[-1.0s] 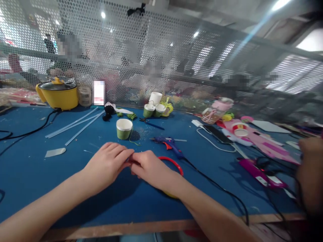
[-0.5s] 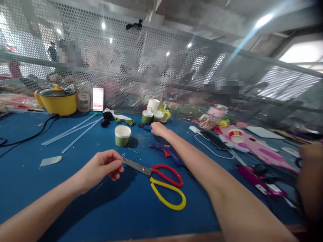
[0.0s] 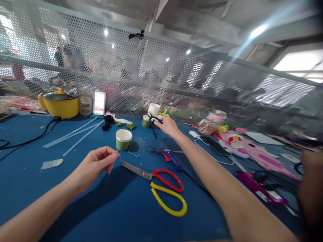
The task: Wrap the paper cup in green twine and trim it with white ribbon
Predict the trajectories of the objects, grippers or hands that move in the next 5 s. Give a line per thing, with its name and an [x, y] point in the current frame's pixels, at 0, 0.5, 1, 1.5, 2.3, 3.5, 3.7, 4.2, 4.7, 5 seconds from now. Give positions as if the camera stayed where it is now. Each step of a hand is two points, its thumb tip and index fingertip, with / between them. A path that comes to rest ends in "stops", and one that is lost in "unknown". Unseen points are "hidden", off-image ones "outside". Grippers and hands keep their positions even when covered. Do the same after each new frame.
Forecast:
blue-handled pliers: [153, 121] [145, 135] [151, 141] [134, 158] [133, 163] stops
thin metal wire: [113, 165] [125, 170] [121, 175] [110, 179] hidden hidden hidden hidden [103, 179] [101, 181]
left hand: [119, 154]/[118, 159] [132, 166]/[126, 171] [129, 165]/[123, 171] [123, 160]/[123, 164] [123, 160]/[122, 164] [123, 159]/[119, 165] [122, 159]/[118, 165] [120, 161]/[119, 166] stops
right hand: [154, 122]/[156, 123] [149, 141]/[140, 145] [142, 156]/[135, 143] [134, 166]/[129, 149] [138, 168]/[128, 151] [137, 169]/[129, 155] [137, 168]/[131, 157] [134, 169]/[128, 156] [133, 170]/[128, 158] [134, 170]/[129, 161]

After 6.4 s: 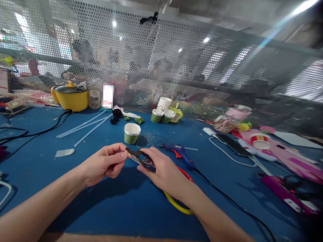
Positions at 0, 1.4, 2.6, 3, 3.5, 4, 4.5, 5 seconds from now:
blue-handled pliers: [140, 157] [139, 160] [145, 159] [151, 154] [152, 152] [150, 147] [152, 147] [152, 152]
thin metal wire: hidden [104, 175] [103, 179] [110, 177] [121, 175] [139, 137] [141, 141] [127, 167]
left hand: [130, 152]/[127, 157] [127, 156]/[126, 162] [130, 155]/[128, 159] [138, 149]/[135, 155] [142, 148]/[134, 150] [136, 141]/[134, 143] [137, 138]/[136, 141] [143, 147]/[135, 151]
right hand: [138, 165]/[138, 154] [136, 171]/[136, 156] [139, 167]/[138, 158] [145, 162]/[142, 152] [147, 158]/[144, 150] [146, 150]/[145, 148] [147, 150]/[146, 148] [145, 155]/[141, 153]

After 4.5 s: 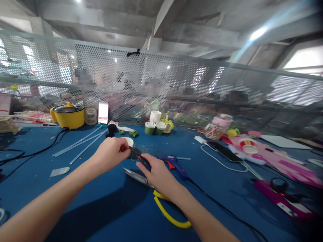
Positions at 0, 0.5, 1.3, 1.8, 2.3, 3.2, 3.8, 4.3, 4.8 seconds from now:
thin metal wire: [131, 153] [117, 180] [128, 177] [119, 180] [118, 165] [124, 162] [131, 172] [120, 172] [127, 170]
left hand: [127, 151]/[127, 154] [131, 159]/[125, 163] [133, 160]/[126, 164] [131, 156]/[128, 160] [131, 154]/[131, 161] [133, 159]/[124, 163] [134, 160]/[125, 164] [131, 158]/[126, 162] [131, 155]/[130, 162]
right hand: [137, 162]/[137, 160] [135, 167]/[132, 165] [136, 166]/[134, 165] [137, 166]/[134, 167] [137, 165]/[134, 166] [135, 168]/[132, 162] [137, 167]/[133, 164] stops

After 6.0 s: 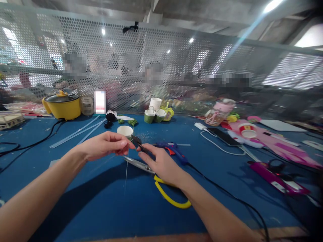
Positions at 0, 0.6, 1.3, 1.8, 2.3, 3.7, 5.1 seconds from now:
thin metal wire: [127, 160] [131, 142] [128, 162] [131, 142] [130, 143] [127, 151] [130, 151]
left hand: [131, 146]/[133, 152] [131, 147]/[124, 152] [129, 145]/[130, 151] [130, 148]/[123, 151] [129, 150]/[122, 154] [132, 149]/[124, 153] [130, 144]/[130, 153]
right hand: [138, 152]/[135, 152] [137, 154]/[134, 149] [137, 157]/[132, 156] [138, 155]/[136, 155] [140, 155]/[137, 151] [135, 158]/[133, 151] [138, 154]/[134, 155]

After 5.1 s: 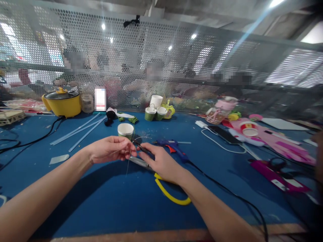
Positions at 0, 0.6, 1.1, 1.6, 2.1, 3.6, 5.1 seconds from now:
thin metal wire: [131, 149] [133, 140] [134, 140] [133, 140] [133, 142] [135, 138] [139, 132]
left hand: [131, 142]/[131, 151] [133, 140]/[131, 148] [131, 146]/[125, 151] [125, 147]/[124, 149] [132, 150]/[125, 151] [130, 147]/[126, 151] [131, 142]/[133, 150]
right hand: [139, 152]/[135, 152] [139, 150]/[136, 150] [139, 151]/[136, 148] [140, 151]/[138, 147] [141, 151]/[137, 147] [143, 149]/[139, 145] [139, 152]/[135, 152]

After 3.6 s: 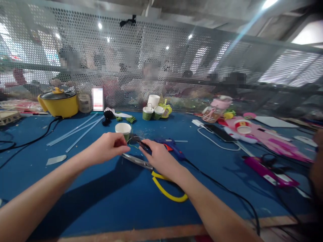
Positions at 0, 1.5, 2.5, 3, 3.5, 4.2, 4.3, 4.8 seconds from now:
thin metal wire: [132, 138] [136, 132] [137, 133] [137, 131] [139, 128] stops
left hand: [127, 146]/[123, 150] [127, 141]/[130, 149] [128, 145]/[122, 149] [130, 147]/[125, 149] [132, 146]/[127, 151] [133, 148]/[127, 152] [128, 146]/[125, 149] [131, 143]/[124, 147]
right hand: [140, 148]/[137, 145] [136, 151]/[132, 151] [137, 150]/[135, 147] [137, 149]/[135, 147] [137, 148]/[134, 148] [138, 147]/[135, 148] [138, 147]/[136, 146] [135, 152]/[133, 150]

